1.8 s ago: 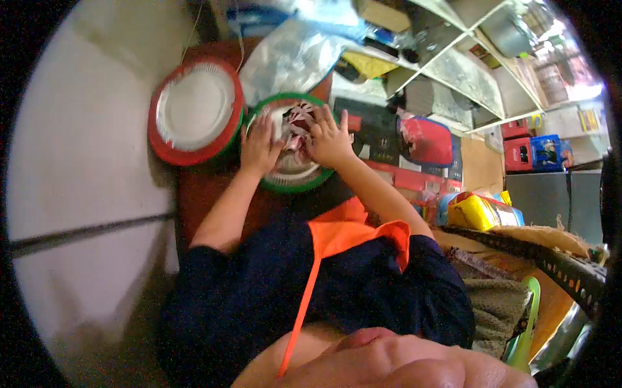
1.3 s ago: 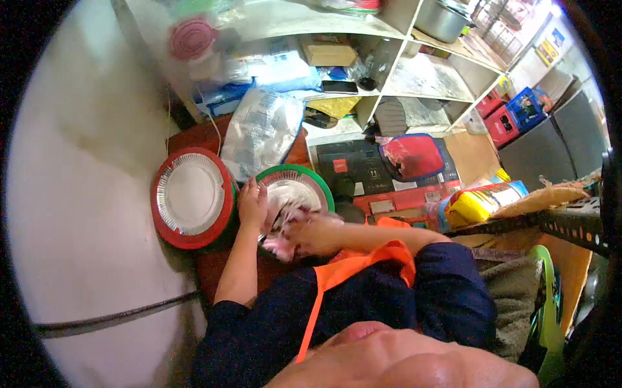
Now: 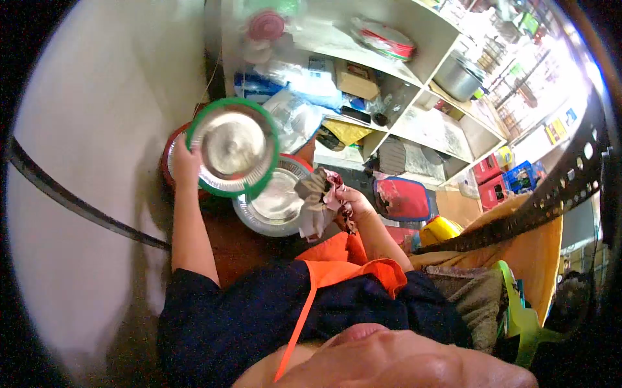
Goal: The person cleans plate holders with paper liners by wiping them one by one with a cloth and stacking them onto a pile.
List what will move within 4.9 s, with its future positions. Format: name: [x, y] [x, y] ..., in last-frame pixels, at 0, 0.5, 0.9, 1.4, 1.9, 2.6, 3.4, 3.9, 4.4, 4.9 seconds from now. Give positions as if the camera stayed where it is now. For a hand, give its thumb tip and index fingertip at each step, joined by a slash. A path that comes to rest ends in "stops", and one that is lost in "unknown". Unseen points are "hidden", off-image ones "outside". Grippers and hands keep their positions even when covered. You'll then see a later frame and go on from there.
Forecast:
pink and maroon patterned cloth: [321, 201] [278, 216] [281, 169] [290, 167] [291, 232] [308, 195] [274, 192] [291, 170] [315, 234] [304, 233]
green plate holder with liner: [233, 147] [203, 158] [203, 158] [203, 158] [203, 158] hidden hidden hidden hidden hidden
gray plate holder with liner: [275, 197] [275, 197] [275, 197] [275, 197] [285, 198] [204, 151] [202, 158] stops
left hand: [197, 145]/[183, 133] [273, 165]/[264, 153] [269, 154]/[267, 163] [274, 164]/[264, 161] [269, 172]/[264, 161] [182, 152]/[171, 132] [270, 155]/[267, 161] [270, 156]/[267, 156] [279, 161]/[274, 152] [260, 163]/[259, 162]
right hand: [341, 191]/[327, 191] [285, 234]/[281, 218] [261, 195]/[260, 174] [291, 196]/[287, 170] [301, 242]/[296, 242] [324, 191]/[316, 190] [260, 219]/[254, 200] [271, 197]/[271, 174] [328, 214]/[324, 227] [322, 213]/[317, 220]

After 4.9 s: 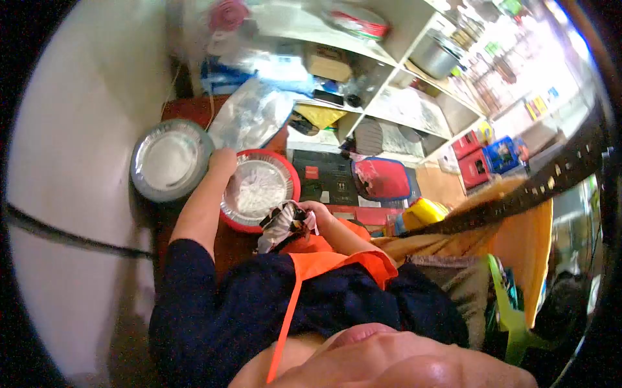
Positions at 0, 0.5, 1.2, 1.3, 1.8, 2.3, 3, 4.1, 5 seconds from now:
pink and maroon patterned cloth: [284, 226] [289, 205] [265, 169] [254, 160] [263, 163] [282, 222] [297, 219] [298, 201] hidden
red plate holder with liner: [258, 190] [181, 150] [169, 158] stops
green plate holder with liner: hidden [254, 187] [254, 187] [254, 187] [254, 187] [260, 191] [273, 196] [166, 131] [235, 169]
red plate holder with liner: hidden hidden hidden hidden hidden hidden hidden [186, 160] [245, 229]
left hand: [232, 158]/[231, 157] [147, 140]/[138, 131] [243, 148]/[236, 152] [238, 144]/[239, 153] [245, 150]/[241, 152] [248, 160]/[242, 156] [247, 195]/[235, 181] [135, 160]/[132, 161] [184, 176]/[179, 170]
right hand: [300, 204]/[296, 211] [317, 183]/[314, 185] [262, 181]/[260, 160] [239, 177]/[240, 156] [264, 182]/[260, 158] [292, 207]/[289, 214] [315, 195]/[311, 202] [314, 178]/[310, 179] [294, 158]/[278, 162]

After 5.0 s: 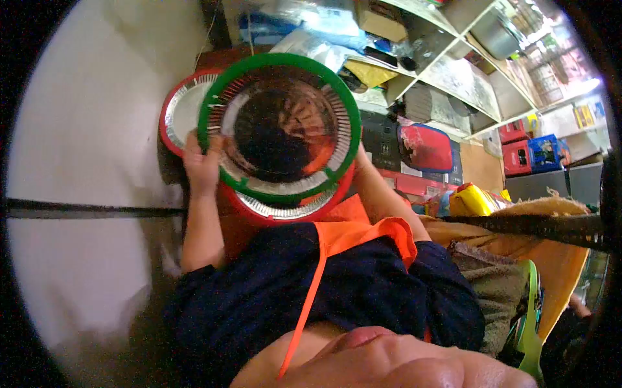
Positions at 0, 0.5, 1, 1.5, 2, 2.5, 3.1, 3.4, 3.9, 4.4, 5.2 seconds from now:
pink and maroon patterned cloth: hidden hidden hidden [374, 123] [306, 126] [348, 132] [326, 148] [309, 148] [298, 171] [271, 150] [336, 178]
green plate holder with liner: [280, 128] [261, 101] [212, 110] [219, 113] [219, 113] [219, 113] hidden hidden hidden hidden hidden
red plate holder with liner: [284, 189] [313, 174] [331, 143] [295, 147] [315, 151] [320, 142] [227, 112] [205, 112] stops
green plate holder with liner: [405, 181] [405, 181] [405, 181] [405, 181] [405, 181] [405, 181] [405, 181] [405, 181] [405, 181] [405, 181] [286, 117]
left hand: [220, 136]/[213, 129] [217, 127]/[216, 121] [181, 136]/[164, 130] [234, 149]/[267, 130] [275, 171]/[293, 161] [280, 167]/[287, 148] [192, 131]/[190, 124] [179, 138]/[169, 130] [282, 119]/[276, 102] [273, 102]/[282, 113] [233, 81]/[225, 62]
right hand: [345, 119]/[326, 121] [357, 159]/[344, 137] [386, 134]/[376, 120] [383, 108]/[390, 114] [301, 152]/[306, 120] [349, 122]/[355, 115] [320, 132]/[329, 126] [300, 169]/[303, 143] [308, 194]/[302, 185] [268, 169]/[263, 151] [354, 169]/[347, 174]

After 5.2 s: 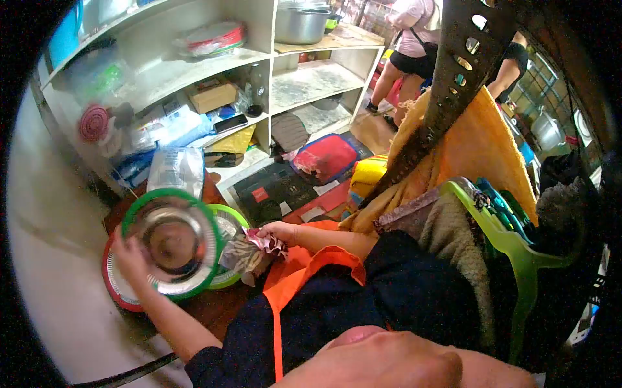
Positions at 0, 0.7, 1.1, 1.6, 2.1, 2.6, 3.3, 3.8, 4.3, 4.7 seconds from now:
pink and maroon patterned cloth: [251, 252] [229, 203] [210, 223] [231, 251] [213, 268] [251, 253] hidden hidden [265, 190] [229, 251]
green plate holder with liner: [170, 243] [134, 267] [134, 267] [134, 267] [134, 267] [134, 267] [134, 267] hidden hidden hidden
lime green plate holder with liner: [222, 246] [222, 246] [222, 246] [222, 246] [222, 246] [197, 235] [217, 237] [139, 263] [136, 271] [136, 271]
left hand: [131, 236]/[117, 225] [176, 237]/[166, 224] [184, 224]/[186, 229] [182, 224]/[182, 230] [194, 231]/[184, 225] [161, 220]/[153, 215] [171, 243]/[159, 243] [140, 297]/[131, 292] [206, 246]/[201, 238] [204, 257]/[199, 254]
right hand: [259, 235]/[257, 243] [235, 214]/[231, 213] [219, 240]/[209, 225] [249, 269]/[226, 264] [232, 287]/[218, 282] [251, 230]/[247, 236] [252, 190]/[238, 202] [255, 204]/[256, 209] [255, 199]/[260, 193] [235, 280]/[218, 273]

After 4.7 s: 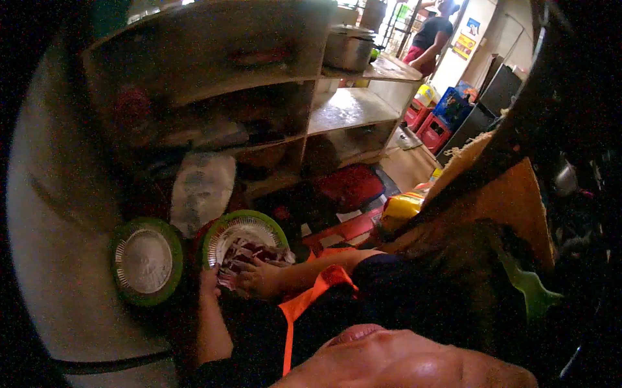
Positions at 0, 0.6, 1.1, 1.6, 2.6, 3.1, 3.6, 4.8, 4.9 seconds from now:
pink and maroon patterned cloth: [248, 262] [277, 235] [260, 276] [256, 275] [226, 289] [252, 284] [301, 203] [237, 285] [248, 289]
lime green plate holder with liner: [246, 252] [249, 257] [251, 252] [144, 257] [147, 268] [147, 268] [147, 268] hidden hidden
red plate holder with liner: [217, 256] [217, 256] [217, 256] [217, 256] [217, 256] [229, 262] [219, 301] [146, 268] [146, 268]
left hand: [218, 263]/[213, 259] [208, 263]/[211, 264] [207, 258]/[212, 257] [129, 289]/[123, 292] [201, 242]/[196, 240] [239, 296]/[233, 270] [185, 303]/[181, 302] [213, 251]/[195, 243] [228, 261]/[209, 243]
right hand: [248, 292]/[232, 282] [274, 265]/[264, 258] [260, 301]/[251, 294] [243, 263]/[236, 253] [241, 308]/[221, 294] [272, 272]/[262, 268] [303, 201]/[300, 197] [248, 300]/[232, 294] [264, 298]/[250, 293]

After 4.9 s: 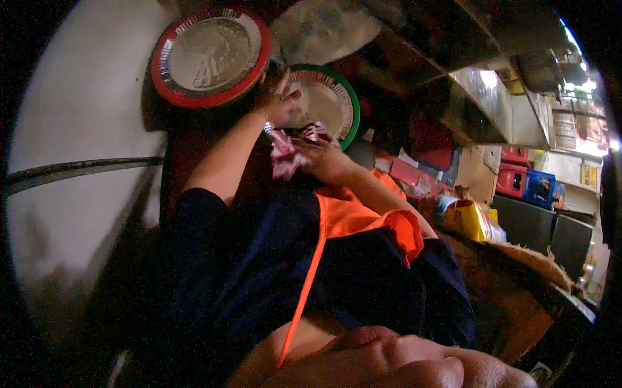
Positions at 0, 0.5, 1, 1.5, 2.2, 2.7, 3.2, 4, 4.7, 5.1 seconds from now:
pink and maroon patterned cloth: [296, 148] [407, 127] [372, 110] [325, 110] [365, 130] [388, 137] [320, 137] [314, 106] [359, 143] [365, 154]
green plate holder with liner: [313, 109] [307, 109] [214, 53] [217, 56] [217, 56] [217, 56] hidden hidden hidden hidden
green plate holder with liner: hidden hidden [308, 111] [308, 111] [307, 111] [294, 41] [209, 50] stops
left hand: [302, 108]/[297, 76] [281, 142]/[294, 134] [234, 97]/[236, 68] [308, 91]/[293, 64] [293, 162]/[306, 146] [236, 104]/[254, 87] [303, 126]/[299, 96] [295, 132]/[280, 93] [347, 129]/[342, 111] [363, 128]/[355, 120]
right hand: [304, 169]/[295, 153] [428, 132]/[419, 122] [373, 115]/[362, 118] [332, 127]/[340, 98] [382, 136]/[375, 141] [410, 137]/[402, 138] [317, 164]/[314, 141] [324, 122]/[326, 101] [414, 124]/[366, 116] [366, 143]/[360, 140]

